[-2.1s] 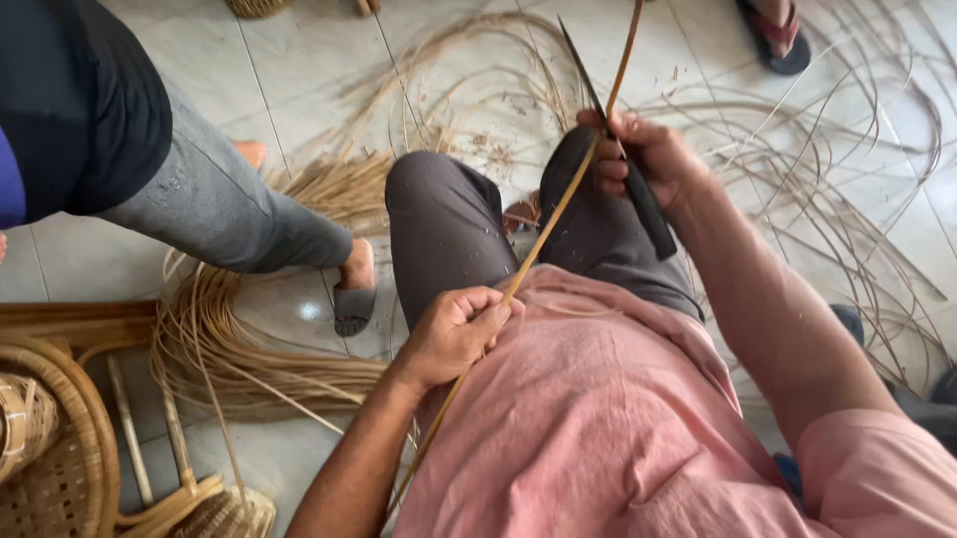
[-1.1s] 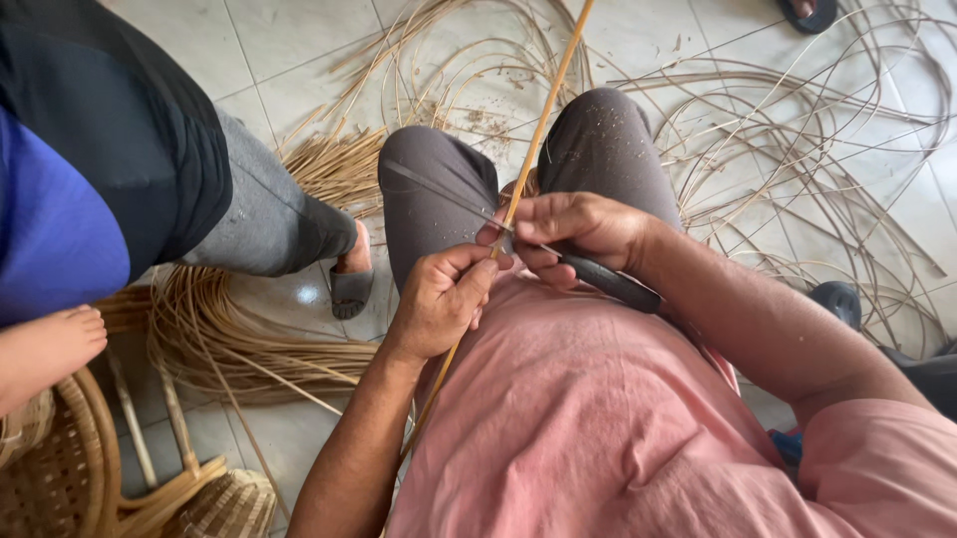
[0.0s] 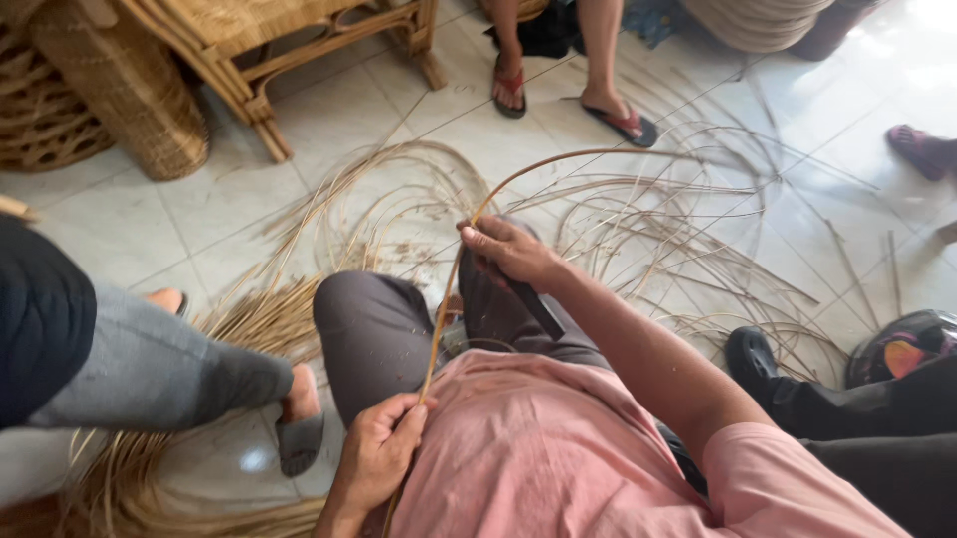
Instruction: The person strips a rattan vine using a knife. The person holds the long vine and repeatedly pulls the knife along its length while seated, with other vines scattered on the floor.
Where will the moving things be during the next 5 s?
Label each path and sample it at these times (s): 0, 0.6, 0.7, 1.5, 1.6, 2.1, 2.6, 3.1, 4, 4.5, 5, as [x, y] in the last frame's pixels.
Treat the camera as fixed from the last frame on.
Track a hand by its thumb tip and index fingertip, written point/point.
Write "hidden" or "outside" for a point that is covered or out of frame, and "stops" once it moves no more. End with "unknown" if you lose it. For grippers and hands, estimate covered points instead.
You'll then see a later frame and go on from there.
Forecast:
black-handled knife: [501, 269] [487, 220] [490, 225] [477, 269] [477, 274] [489, 265] [487, 269] [487, 271] [469, 294] [492, 297] [518, 286]
long rattan strip: [446, 299] [441, 322] [444, 331] [460, 278] [461, 281] [459, 269] [463, 287] [459, 288] [445, 303] [453, 297] [454, 315]
left hand: [421, 409]/[438, 408] [390, 478]/[407, 481] [381, 476]/[398, 475] [467, 301]/[472, 324] [460, 310]/[466, 335] [440, 343]/[446, 367] [435, 378]/[449, 386] [449, 337]/[458, 358] [442, 330]/[448, 349] [447, 345]/[452, 363] [448, 348]/[448, 366]
right hand: [466, 229]/[476, 249] [463, 215]/[468, 228] [465, 224]/[469, 239] [444, 271]/[448, 285] [444, 271]/[446, 286] [454, 254]/[444, 268] [457, 265]/[452, 278] [468, 239]/[440, 261] [463, 296]/[443, 283] [475, 292]/[454, 282] [489, 267]/[473, 262]

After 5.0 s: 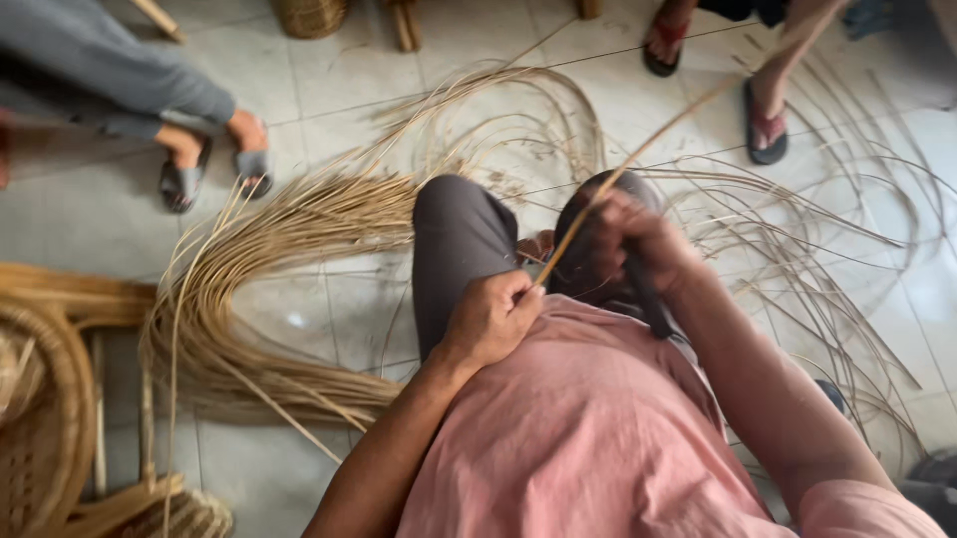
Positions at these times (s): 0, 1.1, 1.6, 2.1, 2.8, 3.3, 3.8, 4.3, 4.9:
black-handled knife: [628, 254] [581, 292] [623, 219] [598, 265] [628, 214] [592, 258] [595, 253] [598, 244] [585, 274]
long rattan strip: [553, 260] [564, 258] [577, 229] [559, 218] [559, 258] [561, 244] [558, 235] [558, 232] [548, 258]
left hand: [538, 289]/[530, 306] [543, 299]/[527, 323] [529, 309]/[509, 333] [519, 297]/[502, 318] [527, 305]/[509, 326] [525, 324]/[497, 319] [562, 259]/[603, 167] [538, 275]/[538, 283] [533, 294]/[532, 316]
right hand: [605, 225]/[590, 213] [577, 272]/[544, 255] [616, 217]/[584, 200] [578, 236]/[549, 223] [616, 207]/[606, 204] [579, 231]/[581, 235] [583, 227]/[570, 226] [584, 211]/[571, 212] [571, 250]/[567, 249]

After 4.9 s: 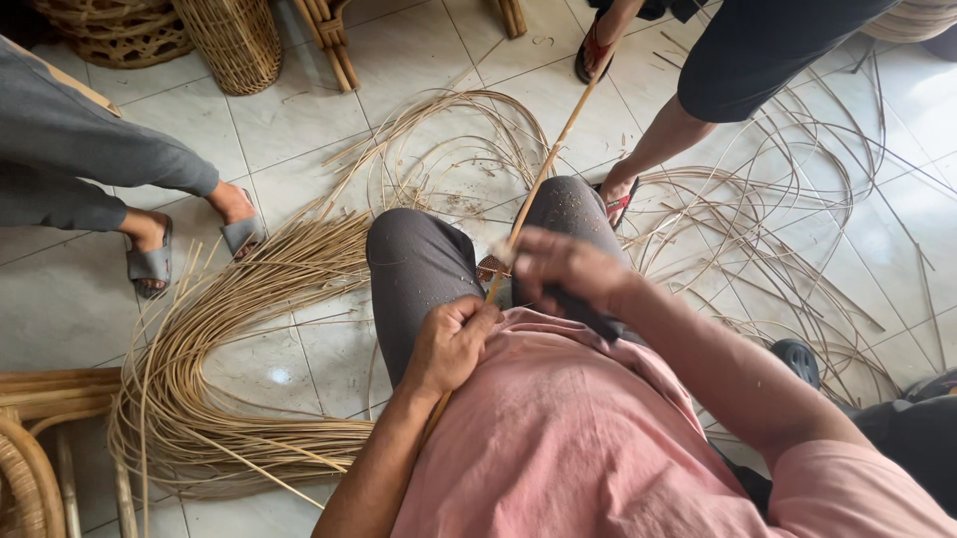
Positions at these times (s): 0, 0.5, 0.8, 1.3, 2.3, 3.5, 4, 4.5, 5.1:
black-handled knife: [538, 281] [537, 285] [552, 269] [525, 291] [560, 264] [585, 168] [580, 200] [593, 170] [593, 160]
long rattan strip: [501, 272] [500, 281] [498, 274] [497, 276] [496, 279] [503, 287] [493, 297] [490, 298] [503, 317]
left hand: [493, 309]/[496, 331] [488, 316]/[500, 331] [491, 313]/[492, 335] [487, 316]/[486, 338] [480, 323]/[493, 339] [487, 332]/[483, 360] [479, 335]/[491, 353] [460, 359]/[482, 368] [473, 366]/[491, 360]
right hand: [521, 260]/[518, 259] [527, 264]/[519, 261] [529, 246]/[519, 241] [518, 272]/[506, 265] [542, 238]/[525, 227] [582, 164]/[558, 164] [568, 182]/[548, 176] [588, 157]/[561, 147] [587, 132]/[574, 143]

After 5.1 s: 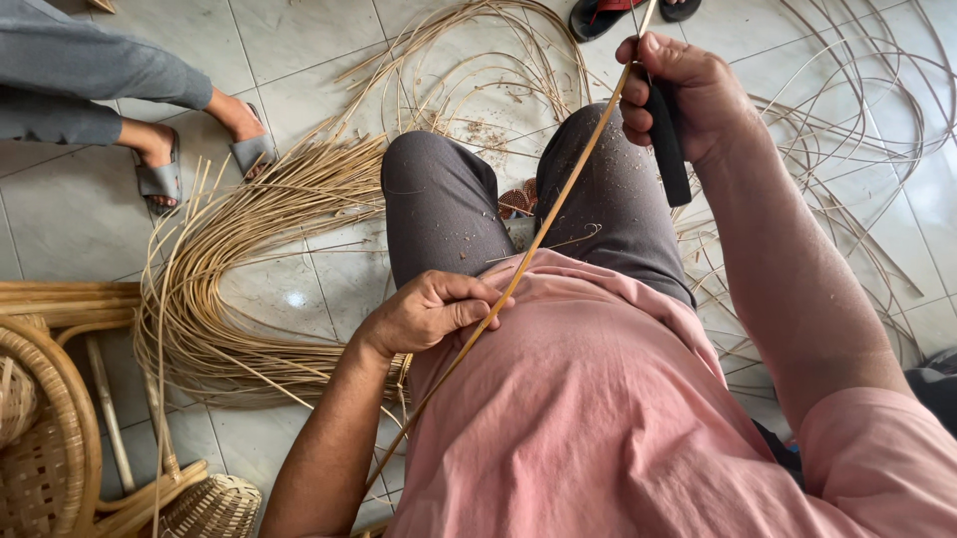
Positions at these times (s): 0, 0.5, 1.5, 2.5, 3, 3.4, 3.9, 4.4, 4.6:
black-handled knife: [648, 82] [640, 74] [722, 39] outside outside outside [676, 11] [639, 164] [635, 136]
long rattan strip: [526, 260] [522, 245] [538, 237] [576, 163] [551, 161] [564, 160] [572, 161] [558, 188] [551, 199]
left hand: [491, 311]/[509, 305] [494, 269]/[496, 283] [501, 277]/[533, 253] [484, 266]/[487, 276] [449, 238]/[454, 237] [360, 304]/[355, 281] [557, 201]/[555, 199] [524, 237]/[529, 265] [511, 264]/[519, 288]
right hand: [644, 45]/[626, 60] [624, 29]/[614, 49] outside/[693, 3] outside/[680, 7] outside/[696, 7] outside [674, 2]/[658, 30] [620, 119]/[598, 116] [619, 102]/[598, 93]

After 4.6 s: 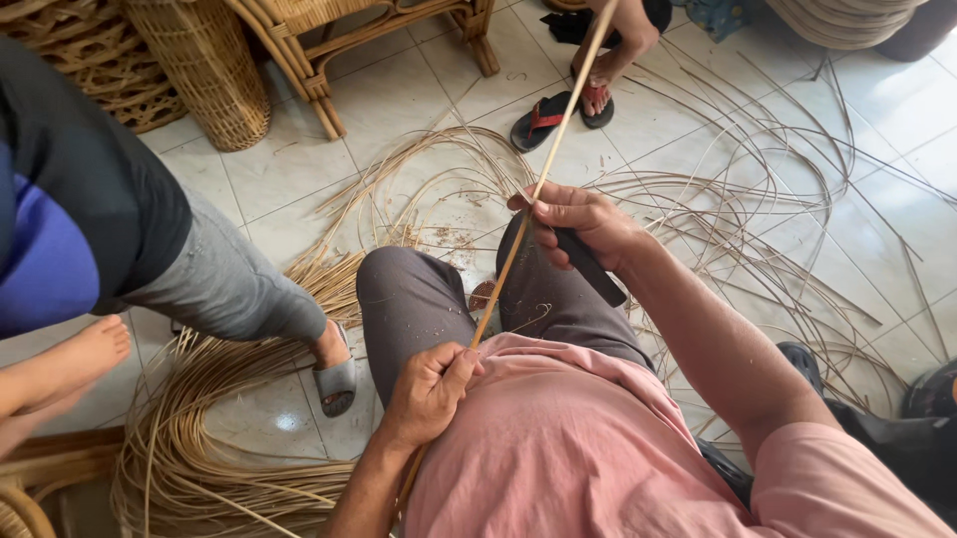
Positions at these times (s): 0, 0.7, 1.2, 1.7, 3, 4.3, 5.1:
black-handled knife: [556, 232] [506, 282] [489, 283] [484, 286] [532, 295] [534, 276] [569, 233]
long rattan strip: [496, 291] [502, 279] [483, 288] [469, 286] [456, 297] [468, 308] [482, 311]
left hand: [471, 352]/[482, 374] [496, 298]/[510, 317] [483, 289]/[495, 308] [470, 290]/[477, 304] [447, 309]/[459, 297] [461, 324]/[473, 308] [463, 345]/[478, 336]
right hand: [537, 208]/[520, 203] [510, 284]/[485, 265] [495, 299]/[471, 271] [475, 302]/[482, 296] [527, 294]/[508, 252] [514, 282]/[499, 272] [551, 225]/[534, 215]

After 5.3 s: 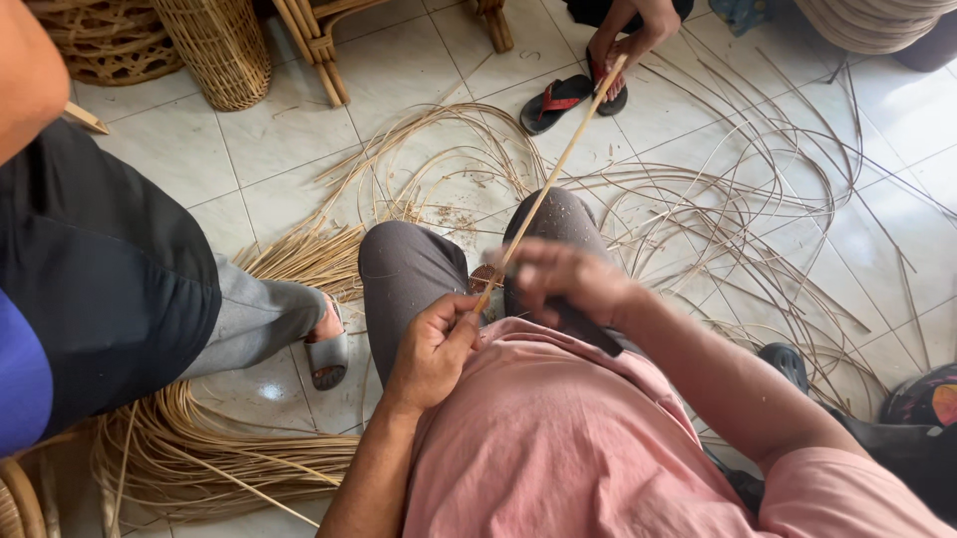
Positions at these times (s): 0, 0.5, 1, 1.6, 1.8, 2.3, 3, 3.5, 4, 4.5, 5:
black-handled knife: [541, 290] [542, 289] [588, 235] [604, 155] [608, 160] [582, 238] [541, 285] [576, 256] [524, 273] [595, 226] [519, 246]
long rattan strip: [484, 296] [478, 293] [478, 314] [478, 318] [479, 325] [472, 325] [500, 276] [488, 308] [491, 288] [484, 320] [498, 264]
left hand: [474, 315]/[490, 309] [470, 310]/[483, 296] [465, 335]/[480, 328] [456, 358]/[468, 356] [459, 356]/[470, 356] [456, 352]/[469, 343] [507, 273]/[512, 297] [482, 313]/[492, 323] [491, 302]/[494, 307] [482, 326]/[486, 335] [525, 264]/[530, 258]
right hand: [529, 269]/[509, 269] [529, 260]/[507, 245] [568, 216]/[547, 201] [601, 163]/[573, 148] [607, 155]/[576, 142] [564, 218]/[548, 206] [533, 271]/[513, 253] [555, 235]/[542, 242] [537, 273]/[525, 264] [569, 213]/[550, 205] [526, 255]/[507, 225]

